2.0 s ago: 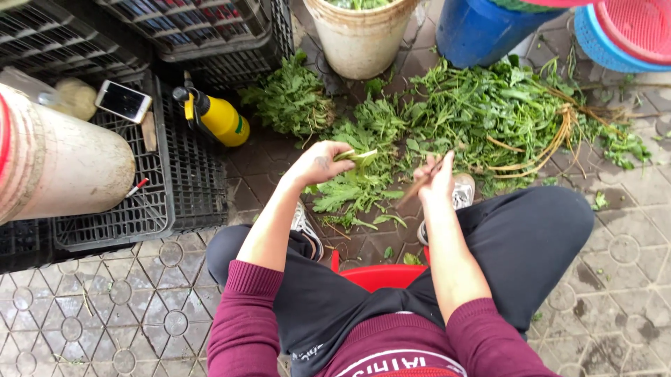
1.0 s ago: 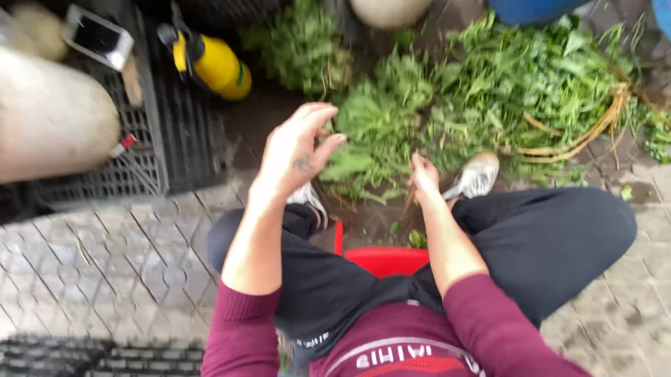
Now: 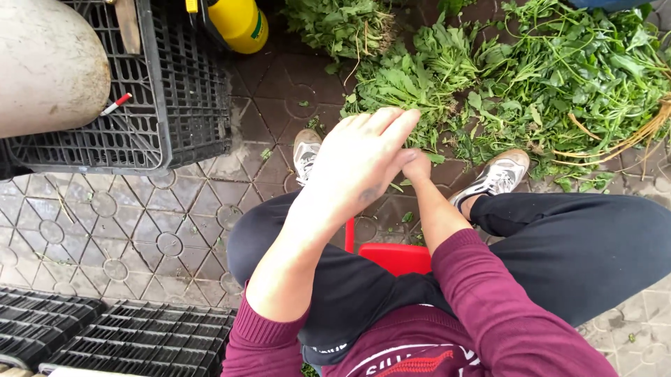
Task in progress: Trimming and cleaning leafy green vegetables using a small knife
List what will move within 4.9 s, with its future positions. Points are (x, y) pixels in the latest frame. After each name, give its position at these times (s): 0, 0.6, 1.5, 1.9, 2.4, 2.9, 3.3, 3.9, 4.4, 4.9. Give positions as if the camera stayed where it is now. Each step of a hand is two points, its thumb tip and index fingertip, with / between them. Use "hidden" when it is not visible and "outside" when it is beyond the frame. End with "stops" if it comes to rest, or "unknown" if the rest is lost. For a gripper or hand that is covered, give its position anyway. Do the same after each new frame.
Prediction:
small knife with brown handle: (434, 153) (470, 111) (407, 149) (416, 152) (479, 185) (460, 184) (453, 186) (455, 167) (434, 174) (432, 176)
thick bunch of leafy greens: hidden hidden hidden (385, 148) (414, 124) (406, 119) (411, 127) (469, 53) hidden hidden
left hand: (412, 154)/(419, 113) (409, 121)/(416, 83) (397, 132)/(400, 94) (389, 122)/(391, 89) (431, 155)/(435, 126) (426, 146)/(427, 126) (434, 149)/(434, 131) (514, 59)/(506, 45) (511, 57)/outside (384, 112)/(372, 51)
right hand: (401, 160)/(405, 160) (451, 65)/(453, 84) (397, 152)/(403, 148) (396, 154)/(401, 149) (488, 141)/(470, 136) (470, 149)/(460, 129) (471, 142)/(468, 132) (496, 134)/(475, 140) (463, 136)/(448, 143) (440, 136)/(438, 139)

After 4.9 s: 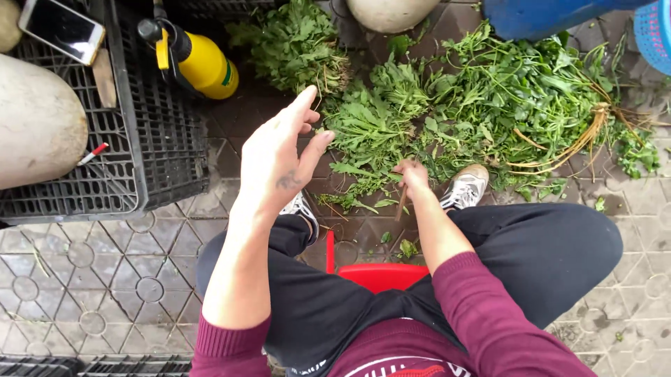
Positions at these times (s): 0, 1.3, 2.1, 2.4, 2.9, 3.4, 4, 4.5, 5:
small knife with brown handle: (404, 194) (403, 194) outside hidden hidden hidden (450, 160) (433, 175) hidden
bunch of long-stemmed leafy greens: hidden hidden hidden hidden hidden hidden (386, 144) (401, 131) (382, 126)
left hand: (332, 137)/(313, 87) (352, 152)/(352, 118) (342, 130)/(335, 97) (342, 143)/(335, 111) (374, 119)/(363, 100) (378, 100)/(391, 100) (379, 130)/(385, 116) (401, 138)/(405, 129) (390, 116)/(392, 108)
right hand: (406, 156)/(405, 160) (365, 182)/(364, 177) outside (413, 108)/(417, 112) unknown

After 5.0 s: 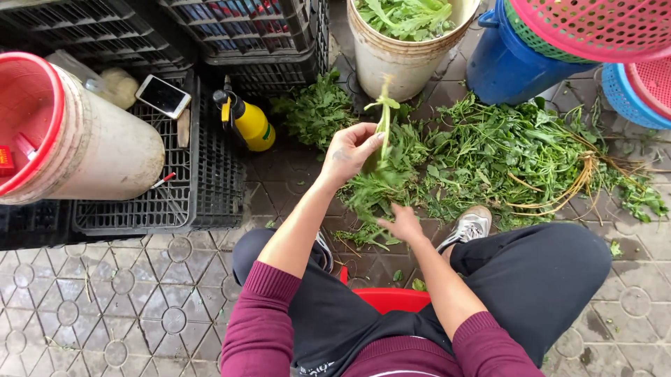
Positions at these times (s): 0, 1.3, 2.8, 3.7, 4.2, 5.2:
small knife with brown handle: hidden hidden (414, 218) (412, 213) (437, 197) (417, 204)
bunch of long-stemmed leafy greens: (383, 147) (355, 169) (369, 188) (354, 148) (378, 172) (365, 196)
left hand: (388, 138)/(390, 134) (373, 149)/(366, 141) (390, 192)/(384, 190) (342, 122)/(353, 113) (399, 167)/(399, 160) (390, 185)/(391, 186)
right hand: (372, 225)/(390, 207) (392, 235)/(399, 227) (431, 170)/(420, 167) (403, 182)/(404, 179) (430, 163)/(431, 161) (448, 160)/(431, 155)

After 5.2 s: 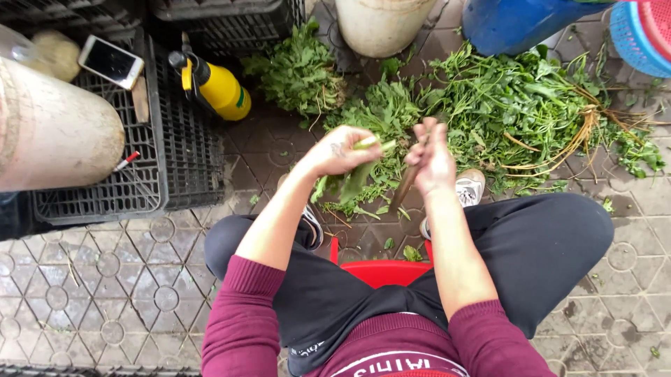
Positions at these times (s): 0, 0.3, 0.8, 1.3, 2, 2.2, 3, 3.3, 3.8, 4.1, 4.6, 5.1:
small knife with brown handle: (410, 173) (409, 193) (413, 181) (418, 165) (395, 180) (398, 174) (394, 188) (390, 206) (399, 194) (406, 185) (421, 164) (397, 178)
bunch of long-stemmed leafy greens: (354, 164) (337, 128) (319, 121) (333, 143) (348, 162) (347, 164) outside hidden hidden hidden hidden hidden
bunch of pale-stemmed leafy greens: hidden hidden hidden hidden hidden hidden hidden hidden (351, 131) (347, 138) (353, 154) (364, 165)
left hand: (380, 156)/(381, 157) (337, 103)/(344, 100) (291, 78)/(305, 73) (369, 152)/(367, 124) (386, 156)/(379, 154) (388, 162)/(381, 159) unknown
right hand: (443, 124)/(424, 118) (406, 158)/(414, 159) (384, 152)/(390, 147) (393, 149)/(395, 145) (404, 141)/(392, 134) (424, 131)/(405, 130) (418, 148)/(405, 156) (408, 163)/(403, 171) (392, 158)/(396, 151) (383, 152)/(385, 149) (410, 131)/(406, 135) (404, 138)/(392, 131)

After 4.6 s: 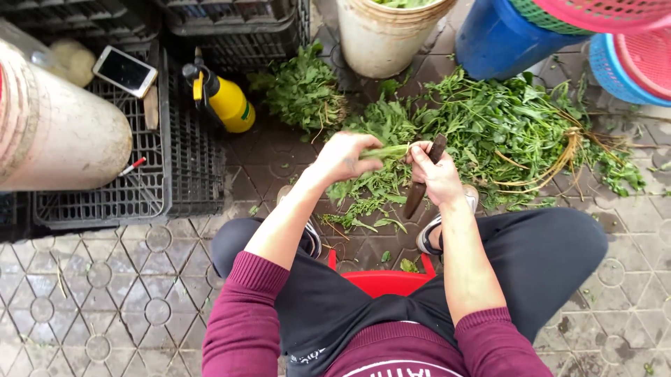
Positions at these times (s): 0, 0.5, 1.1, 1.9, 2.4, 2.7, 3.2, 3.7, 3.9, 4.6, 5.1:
small knife with brown handle: (424, 178) (400, 191) (424, 192) (417, 184) (412, 178) (417, 176) (415, 193) (400, 201) (398, 199) (421, 189) (392, 163)
bunch of pale-stemmed leafy greens: (372, 157) (383, 167) (373, 127) (288, 43) (318, 95) (332, 133) (364, 156) (375, 160) (371, 158) (404, 166) (385, 157)
left hand: (381, 167)/(379, 147) (379, 171)/(376, 171) (362, 153)/(368, 142) (307, 92)/(312, 72) (345, 133)/(348, 120) (355, 149)/(356, 136) (364, 168)/(365, 156) (368, 170)/(368, 160) (366, 168)/(367, 161) (382, 156)/(389, 156) (376, 170)/(379, 168)
right hand: (413, 146)/(409, 150) (408, 153)/(395, 147) (460, 166)/(441, 171) (394, 174)/(396, 178) (390, 168)/(388, 162) (395, 163)/(389, 148) (427, 140)/(407, 142) (399, 159)/(398, 168) (395, 161)/(393, 165) (427, 145)/(422, 141) (374, 150)/(372, 145)

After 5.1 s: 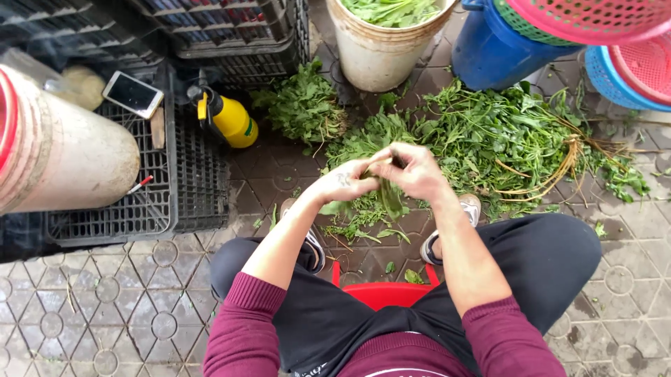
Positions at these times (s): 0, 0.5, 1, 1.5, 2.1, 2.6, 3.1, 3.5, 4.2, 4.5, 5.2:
small knife with brown handle: (392, 178) (439, 93) (447, 203) (438, 199) (424, 191) (419, 210) (410, 208) (402, 206) (406, 200) (414, 201) (423, 196)
broad-leaved green vegetable plant: hidden hidden (357, 136) (368, 154) (369, 165) (373, 184) (361, 176) (386, 190) (392, 191) (395, 186) (403, 199)
left hand: (377, 185)/(380, 182) (337, 137)/(327, 114) (335, 151)/(329, 128) (342, 156)/(340, 134) (360, 176)/(362, 155) (364, 174)/(365, 168) (354, 167)/(353, 164) (372, 182)/(371, 180) (376, 184)/(377, 183) (379, 181)/(381, 179) (370, 189)/(373, 189)
right hand: (375, 166)/(372, 161) (415, 39)/(419, 43) (406, 183)/(404, 176) (399, 178)/(401, 176) (403, 167)/(405, 166) (391, 193)/(394, 178) (423, 166)/(401, 174) (407, 173)/(395, 173) (443, 161)/(413, 153) (396, 173)/(399, 168) (404, 182)/(398, 177)

